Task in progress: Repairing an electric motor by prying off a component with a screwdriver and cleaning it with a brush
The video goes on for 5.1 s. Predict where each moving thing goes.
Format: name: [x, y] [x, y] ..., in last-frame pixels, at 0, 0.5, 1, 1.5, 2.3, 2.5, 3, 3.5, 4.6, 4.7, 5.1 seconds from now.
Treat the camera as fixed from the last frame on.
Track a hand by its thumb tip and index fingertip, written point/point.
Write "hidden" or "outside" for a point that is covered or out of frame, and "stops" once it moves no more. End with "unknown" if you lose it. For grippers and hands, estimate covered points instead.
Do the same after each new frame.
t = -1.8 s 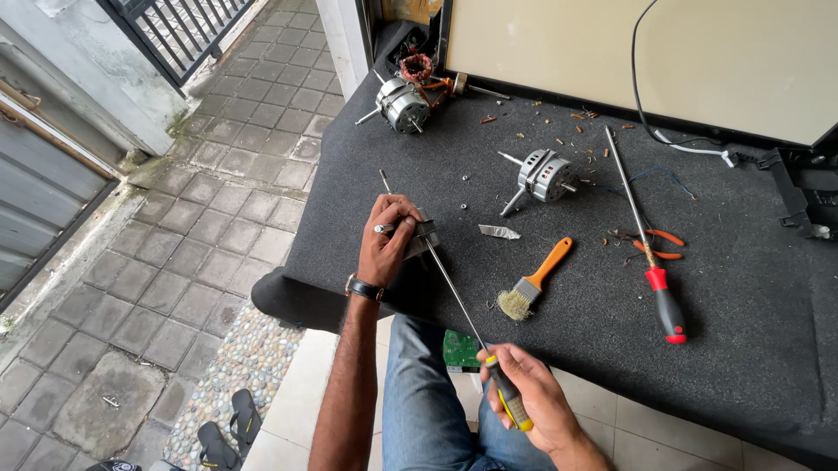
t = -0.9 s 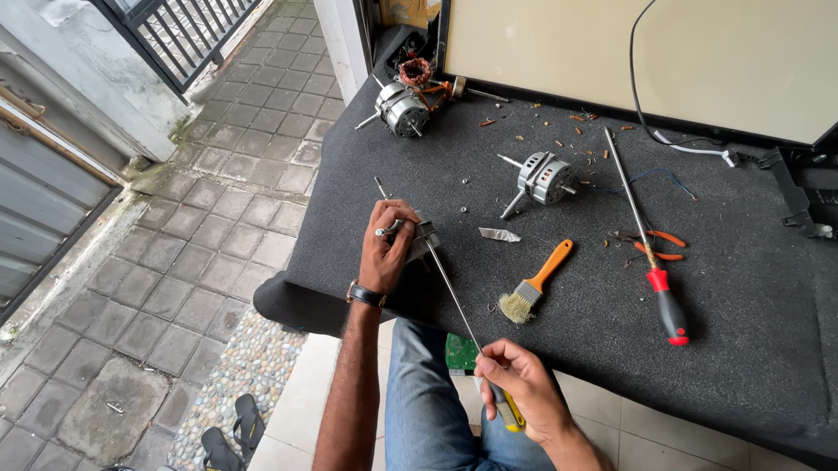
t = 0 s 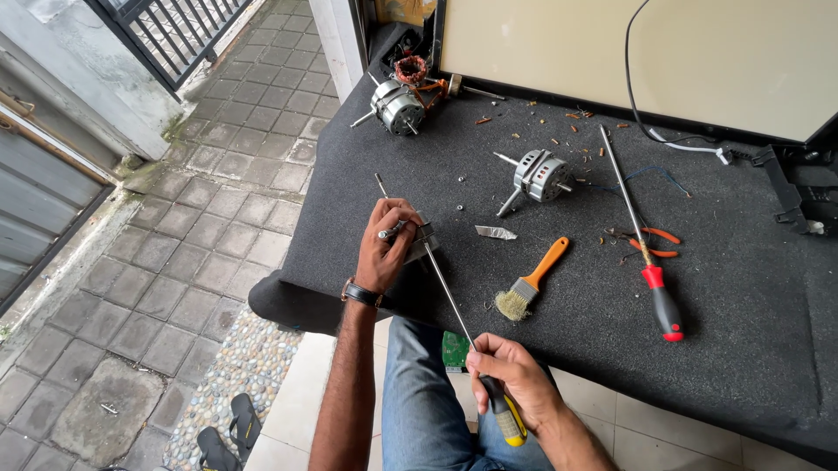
yellow and black screwdriver: [470, 340] [462, 338] [456, 339] [460, 341] [506, 349] [551, 368] [496, 335] [480, 334] stops
right hand: [467, 358]/[475, 363] [460, 342]/[452, 357] [453, 330]/[453, 347] [452, 314]/[449, 329] [500, 304]/[486, 311] [536, 373]/[518, 352] [508, 379]/[506, 344] [486, 365]/[482, 335] stops

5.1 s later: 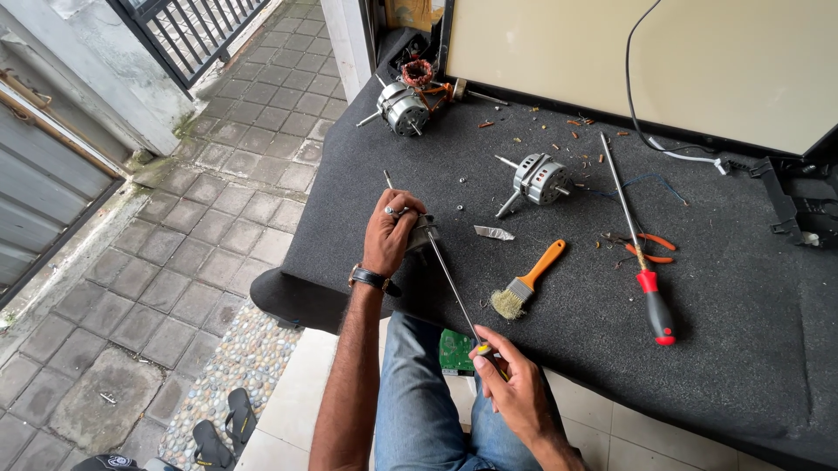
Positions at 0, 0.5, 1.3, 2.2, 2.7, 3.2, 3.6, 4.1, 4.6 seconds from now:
yellow and black screwdriver: [473, 327] [472, 329] [470, 328] [462, 335] [464, 328] [458, 333] stops
right hand: [479, 359]/[475, 329] [477, 358]/[472, 331] [471, 357]/[470, 358] [469, 339]/[464, 356] [460, 321]/[457, 334] [448, 309]/[447, 317] [454, 300]/[442, 308] [453, 297]/[438, 305] [454, 294]/[448, 296]

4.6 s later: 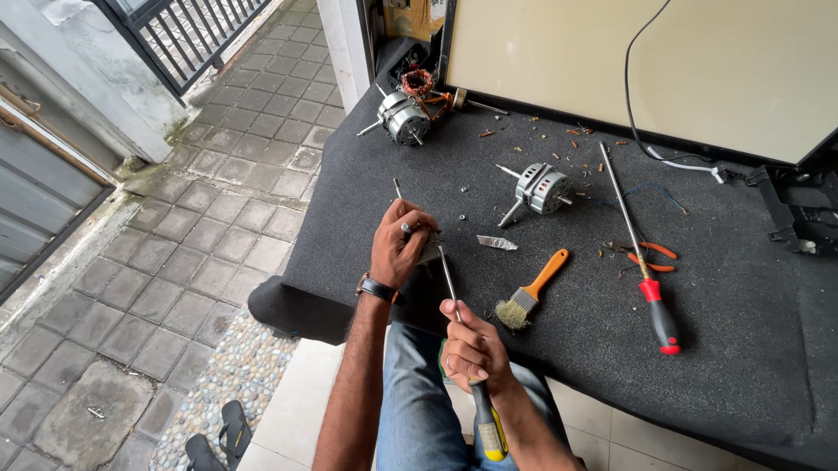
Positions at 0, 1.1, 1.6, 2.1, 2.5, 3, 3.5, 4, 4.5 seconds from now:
yellow and black screwdriver: [467, 351] [478, 332] [479, 337] stops
right hand: [460, 305]/[455, 307] [483, 375]/[478, 349] [487, 377]/[486, 345] [477, 376]/[478, 344] [474, 374]/[476, 343] [494, 366]/[466, 347] [491, 363]/[470, 376] [489, 357]/[470, 373] [487, 362]/[477, 372]

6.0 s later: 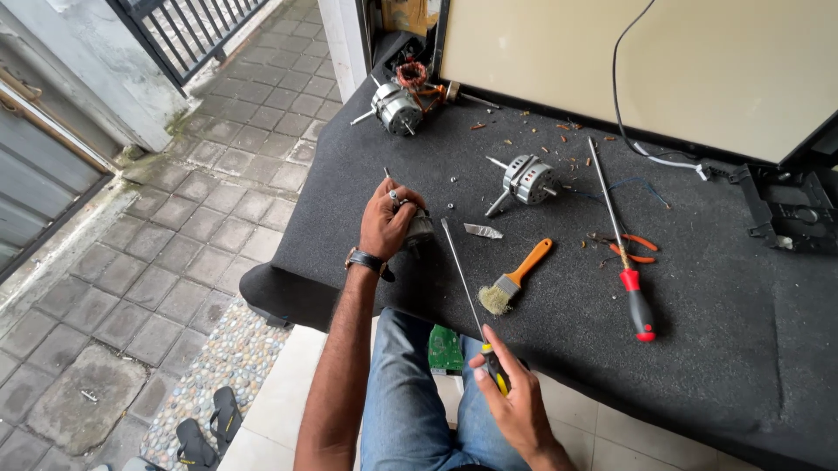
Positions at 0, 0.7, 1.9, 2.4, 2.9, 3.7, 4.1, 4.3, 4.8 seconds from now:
yellow and black screwdriver: [474, 311] [460, 316] [457, 316] [460, 319] [461, 321] [490, 332] [548, 309] [561, 292] [559, 289]
silver electric motor: [411, 224] [410, 222] [411, 224] [411, 222] [411, 223] [414, 218] [422, 213] [424, 209] [409, 215]
left hand: [408, 203]/[422, 208] [409, 204]/[422, 208] [413, 205]/[425, 209] [414, 203]/[424, 209] [414, 205]/[425, 211] [429, 239]/[409, 192] [441, 233]/[448, 162] [448, 216]/[425, 149] [412, 240]/[378, 191]
right hand: [479, 371]/[485, 329] [463, 359]/[466, 320] [473, 346]/[460, 352] [480, 333]/[464, 347] [481, 336]/[461, 345] [504, 356]/[488, 363] [538, 347]/[540, 336] [553, 334]/[569, 308] [554, 323]/[566, 303]

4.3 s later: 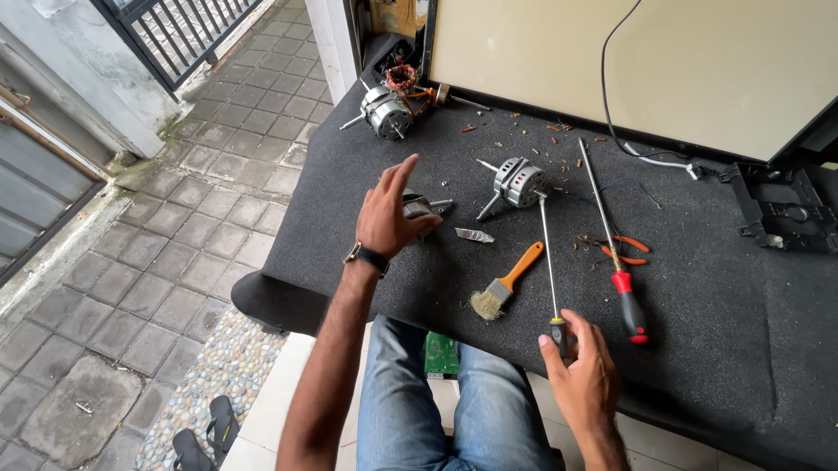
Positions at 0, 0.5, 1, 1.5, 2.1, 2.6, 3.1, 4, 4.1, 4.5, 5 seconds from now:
silver electric motor: [414, 216] [399, 222] [399, 222] [399, 222] [401, 223] [405, 223] [407, 229] [421, 231] [426, 232] stops
small metal nut: [441, 212] [441, 212] [441, 212] [441, 212] [441, 212] hidden hidden [427, 196] [421, 202] hidden hidden
thin metal bolt: hidden hidden [379, 252] [384, 247] [382, 231] hidden hidden hidden hidden hidden hidden
left hand: [439, 222]/[414, 155] [402, 247]/[368, 199] [374, 257]/[371, 255] [385, 245]/[380, 248] [385, 229]/[380, 235] [388, 218]/[384, 214] [393, 242]/[384, 232] [413, 242]/[405, 230] [423, 241]/[416, 229] stops
right hand: [546, 339]/[562, 312] [547, 328]/[559, 307] [548, 331]/[561, 308] [547, 332]/[560, 308] [550, 332]/[562, 311] [553, 332]/[569, 306] [462, 193]/[459, 195] [426, 194]/[426, 185] [422, 201]/[419, 192] [425, 219]/[422, 218] [430, 224]/[422, 224]

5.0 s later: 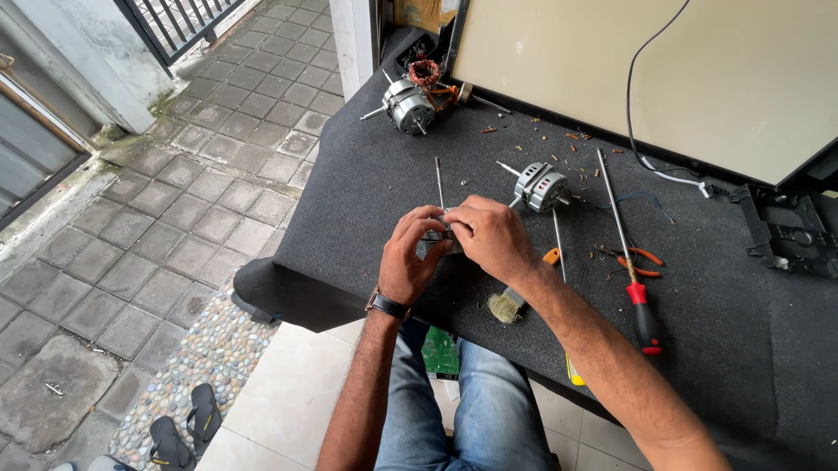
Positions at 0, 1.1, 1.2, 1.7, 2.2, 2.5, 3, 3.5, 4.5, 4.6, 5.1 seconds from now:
yellow and black screwdriver: [566, 296] [566, 296] [566, 296] [566, 296] [566, 296] [566, 296] [566, 296] [566, 296] [513, 345] [512, 329] [501, 308]
left hand: [450, 242]/[444, 232] [454, 246]/[450, 222] [454, 245]/[451, 222] [455, 245]/[453, 226] [455, 245]/[452, 227] [454, 243]/[450, 225] [452, 241]/[449, 225] [431, 224]/[425, 208] [433, 231]/[429, 216] [433, 229]/[429, 214] [426, 224]/[422, 210]
right hand: [452, 221]/[445, 221] [460, 229]/[450, 224] [462, 230]/[451, 225] [460, 230]/[456, 224] [461, 232]/[455, 226] [460, 230]/[452, 219] [458, 231]/[452, 220] [563, 331]/[591, 297] [549, 397]/[558, 382] [544, 379]/[554, 365] [532, 360]/[539, 348]

